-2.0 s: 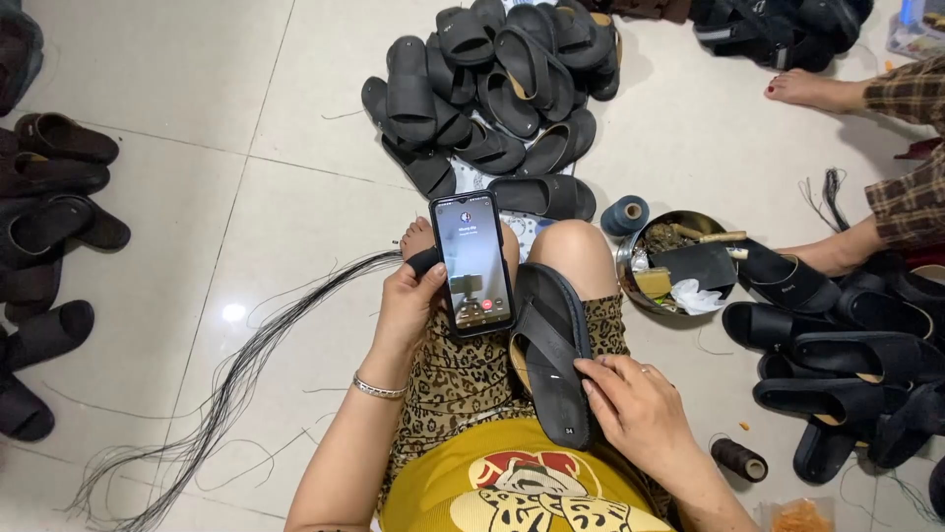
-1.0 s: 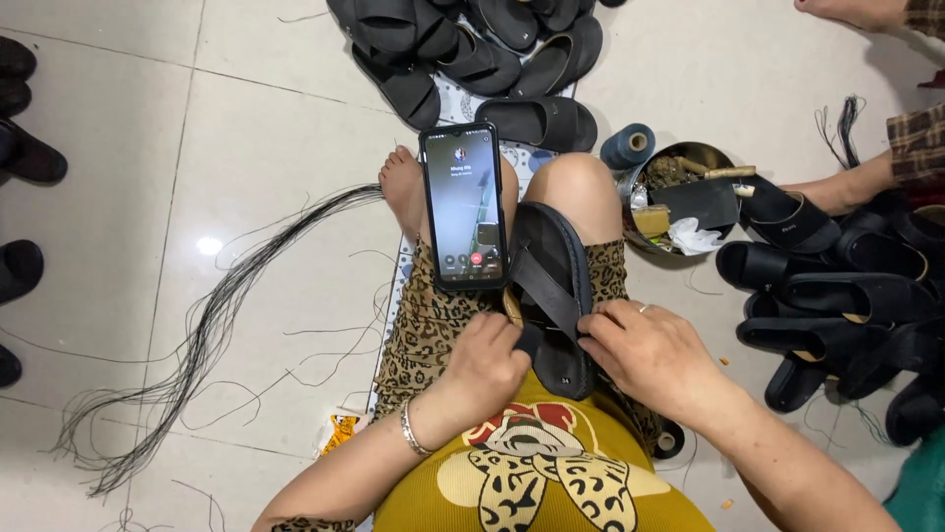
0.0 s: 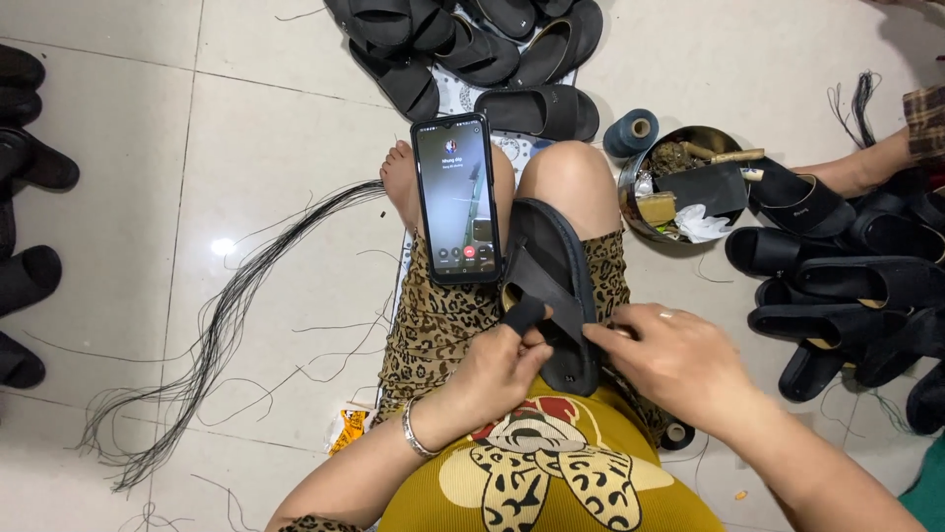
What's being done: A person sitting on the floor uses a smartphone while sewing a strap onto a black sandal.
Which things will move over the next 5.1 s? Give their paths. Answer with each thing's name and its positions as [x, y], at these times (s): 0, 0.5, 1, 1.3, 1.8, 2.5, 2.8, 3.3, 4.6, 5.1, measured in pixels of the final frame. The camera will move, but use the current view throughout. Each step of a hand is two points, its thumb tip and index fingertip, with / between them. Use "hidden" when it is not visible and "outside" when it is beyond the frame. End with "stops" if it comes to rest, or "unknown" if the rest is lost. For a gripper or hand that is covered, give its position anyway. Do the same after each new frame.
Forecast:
wooden-handled sewing awl: hidden [591, 334] [633, 325] [659, 319] [702, 310] [672, 340] [654, 340] [630, 340] hidden hidden
black sewing thread strand: hidden hidden hidden hidden [652, 313] [623, 323] [619, 322] [612, 320] hidden hidden
left hand: [557, 357]/[546, 346] [526, 350]/[526, 304] [556, 372]/[557, 308] [523, 346]/[505, 286] [512, 337]/[522, 301] [503, 294]/[421, 221] [496, 279]/[416, 223] [492, 295]/[428, 234] [425, 322]/[425, 303] [550, 386]/[502, 397]
right hand: [613, 348]/[595, 338] [632, 353]/[593, 328] [605, 356]/[578, 323] [579, 339]/[590, 329] [733, 335]/[708, 298] [657, 327]/[645, 337] [637, 344]/[623, 335] [636, 347]/[611, 312] [793, 269]/[803, 259] [563, 334]/[586, 283]

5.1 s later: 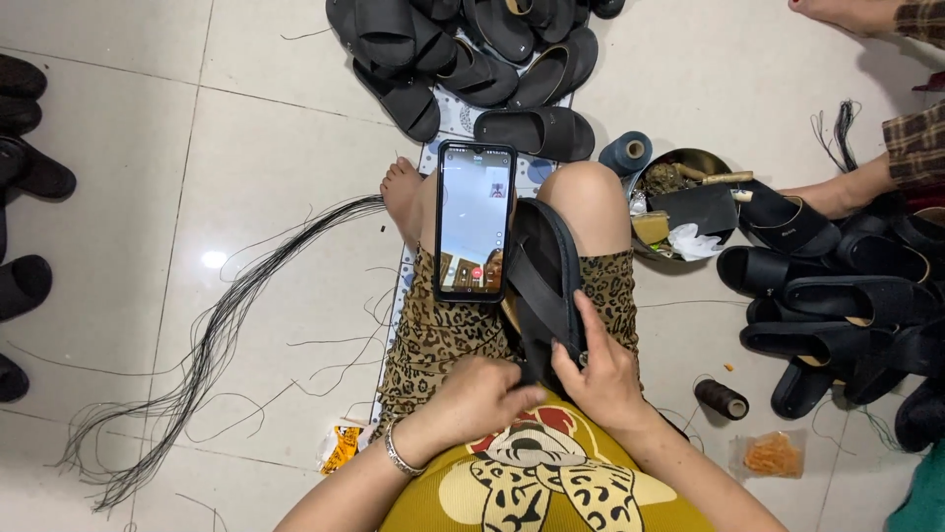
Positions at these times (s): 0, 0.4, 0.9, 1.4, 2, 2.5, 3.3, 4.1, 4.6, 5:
wooden-handled sewing awl: hidden [590, 361] [609, 352] [609, 348] [612, 344] [617, 352] [577, 341] hidden hidden [573, 336]
black sewing thread strand: hidden [581, 355] [576, 348] [575, 336] [575, 336] [576, 337] hidden hidden hidden hidden
left hand: [549, 399]/[501, 410] [519, 364]/[469, 377] [508, 414]/[460, 424] [499, 401]/[454, 411] [498, 396]/[452, 407] [489, 388]/[452, 404] [543, 371]/[520, 367] [557, 365]/[525, 386] [548, 364]/[516, 383] [521, 353]/[528, 345]
right hand: [561, 348]/[584, 298] [594, 369]/[583, 357] [616, 297]/[610, 332] [606, 296]/[609, 329] [607, 296]/[612, 330] [614, 301]/[614, 333] [612, 370]/[577, 331] [626, 366]/[574, 332] [595, 353]/[580, 343] [578, 348]/[573, 324]

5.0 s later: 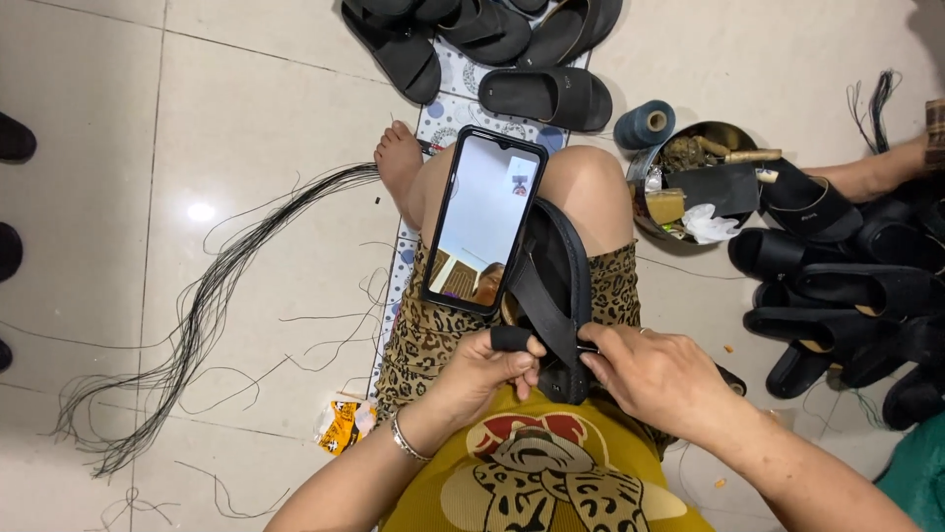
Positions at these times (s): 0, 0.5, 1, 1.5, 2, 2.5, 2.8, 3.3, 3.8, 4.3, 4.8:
wooden-handled sewing awl: [588, 347] [586, 349] [617, 362] [654, 377] [651, 367] [649, 359] [648, 354] [646, 340] [751, 333] [684, 347] hidden
black sewing thread strand: hidden hidden hidden [601, 363] [648, 319] [629, 326] [616, 330] [593, 338] [684, 326] hidden hidden
left hand: [530, 363]/[537, 354] [529, 352]/[532, 351] [539, 362]/[532, 342] [499, 376]/[507, 377] [453, 382]/[468, 379] [458, 363]/[467, 338] [492, 410]/[480, 430] [520, 390]/[472, 408] [333, 303]/[298, 269] [501, 348]/[492, 345] [568, 382]/[529, 399]
right hand: [592, 361]/[588, 334] [586, 361]/[590, 332] [660, 380]/[618, 335] [626, 392]/[622, 403] [701, 309]/[701, 304] outside/[927, 329] [629, 356]/[615, 317] [645, 298]/[633, 339] [743, 276]/[739, 262] [682, 317]/[685, 280] [634, 375]/[594, 339]

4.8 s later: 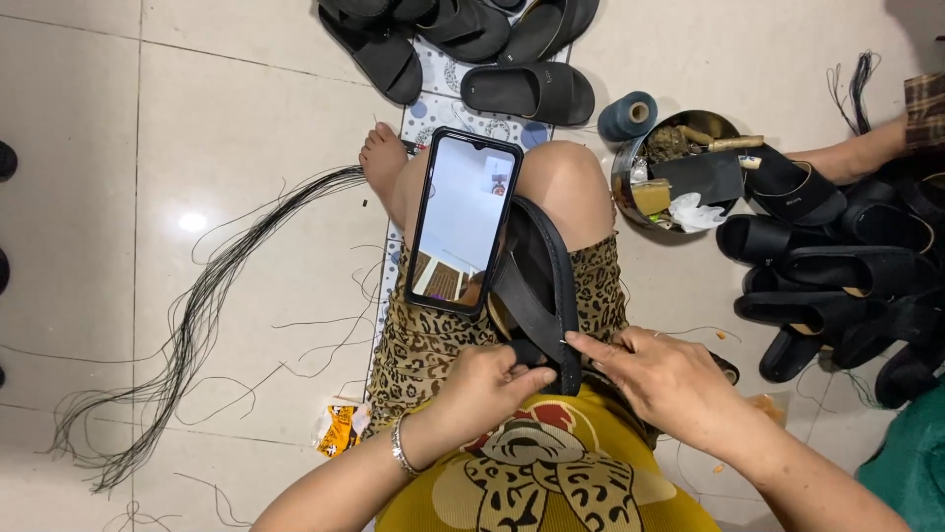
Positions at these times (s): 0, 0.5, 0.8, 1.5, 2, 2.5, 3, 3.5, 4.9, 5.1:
left hand: [550, 379]/[511, 399] [558, 366]/[524, 386] [532, 372]/[522, 382] [525, 364]/[516, 337] [534, 376]/[518, 321] [546, 385]/[533, 320] [521, 365]/[496, 311] [518, 364]/[508, 325] [293, 347]/[286, 341] [400, 352]/[394, 330]
right hand: [615, 370]/[573, 336] [616, 364]/[576, 337] [574, 355]/[573, 335] [666, 366]/[606, 332] [616, 367]/[579, 339] [626, 369]/[572, 339] [568, 351]/[576, 339] [685, 372]/[647, 330] unknown

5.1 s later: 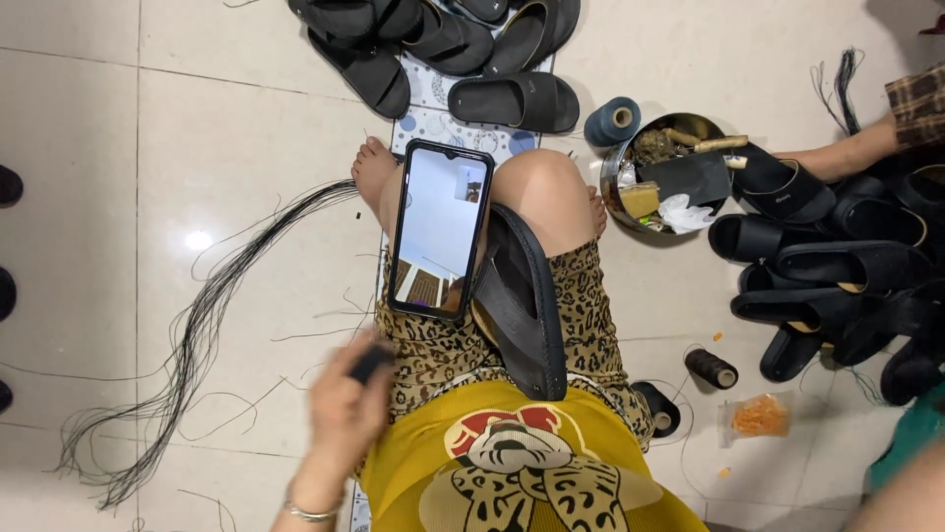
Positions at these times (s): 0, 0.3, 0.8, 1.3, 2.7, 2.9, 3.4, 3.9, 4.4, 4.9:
black cross-strap sandal: [521, 301] [521, 301] [521, 301] [521, 301] [520, 300] [518, 299] [512, 296] [543, 299] [604, 294] [532, 305]
wooden-handled sewing awl: hidden [647, 342] [624, 371] [628, 334] hidden hidden hidden [617, 315] [625, 320] [635, 325]
left hand: [388, 363]/[382, 341] [457, 406]/[414, 422] [476, 388]/[440, 374] [465, 435]/[430, 454] [540, 380]/[508, 403] [544, 375]/[513, 399] [536, 368]/[513, 390] [428, 361]/[425, 379] [511, 393]/[507, 399] [513, 393]/[501, 402]
right hand: [846, 271]/[850, 262] [623, 332]/[608, 309] [590, 374]/[570, 375] [622, 290]/[631, 336] [618, 370]/[563, 341] [633, 373]/[564, 339] [583, 354]/[567, 344] [603, 324]/[591, 284] [654, 296]/[637, 261] [610, 322]/[602, 281]

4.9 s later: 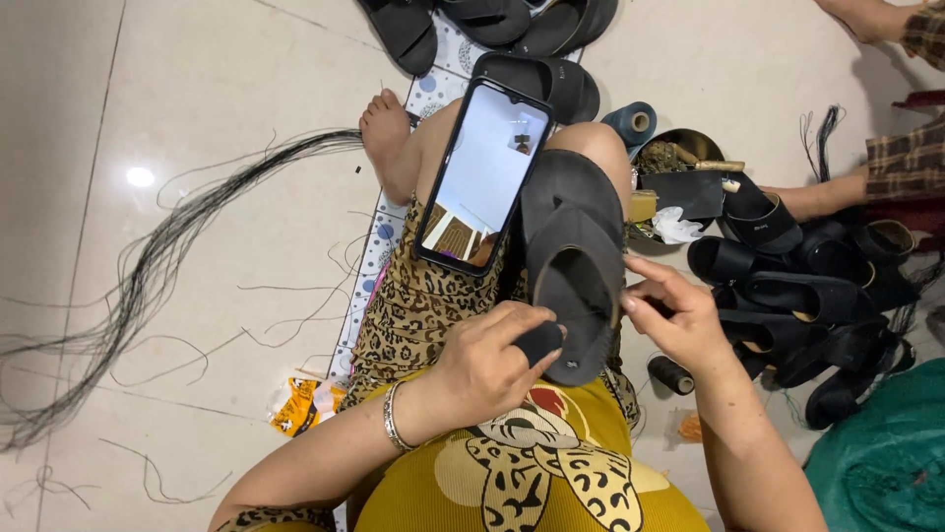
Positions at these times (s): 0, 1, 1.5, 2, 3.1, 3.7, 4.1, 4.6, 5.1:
black smartphone: [483, 176] [489, 181] [497, 270] [521, 316] [514, 324] [506, 317] [488, 309] [465, 309] [464, 308]
black cross-strap sandal: [573, 266] [588, 254] [588, 254] [588, 254] [588, 254] [645, 183] [666, 180] [609, 201] [602, 203]
wooden-handled sewing awl: [653, 306] [629, 313] hidden hidden hidden hidden hidden hidden hidden
left hand: [551, 347]/[536, 355] [444, 159]/[433, 209] [453, 264]/[455, 254] [480, 320]/[480, 315] [478, 321]/[480, 307] [470, 309]/[469, 309] [446, 309]/[448, 299] [428, 307]/[430, 298] [426, 310]/[426, 294]
right hand: [628, 301]/[628, 260] [606, 295]/[595, 280] [619, 295]/[609, 263] [586, 289]/[597, 258] [598, 290]/[632, 229] [633, 234]/[665, 197] [632, 231]/[684, 193] [575, 254]/[624, 224] [568, 259]/[618, 229]

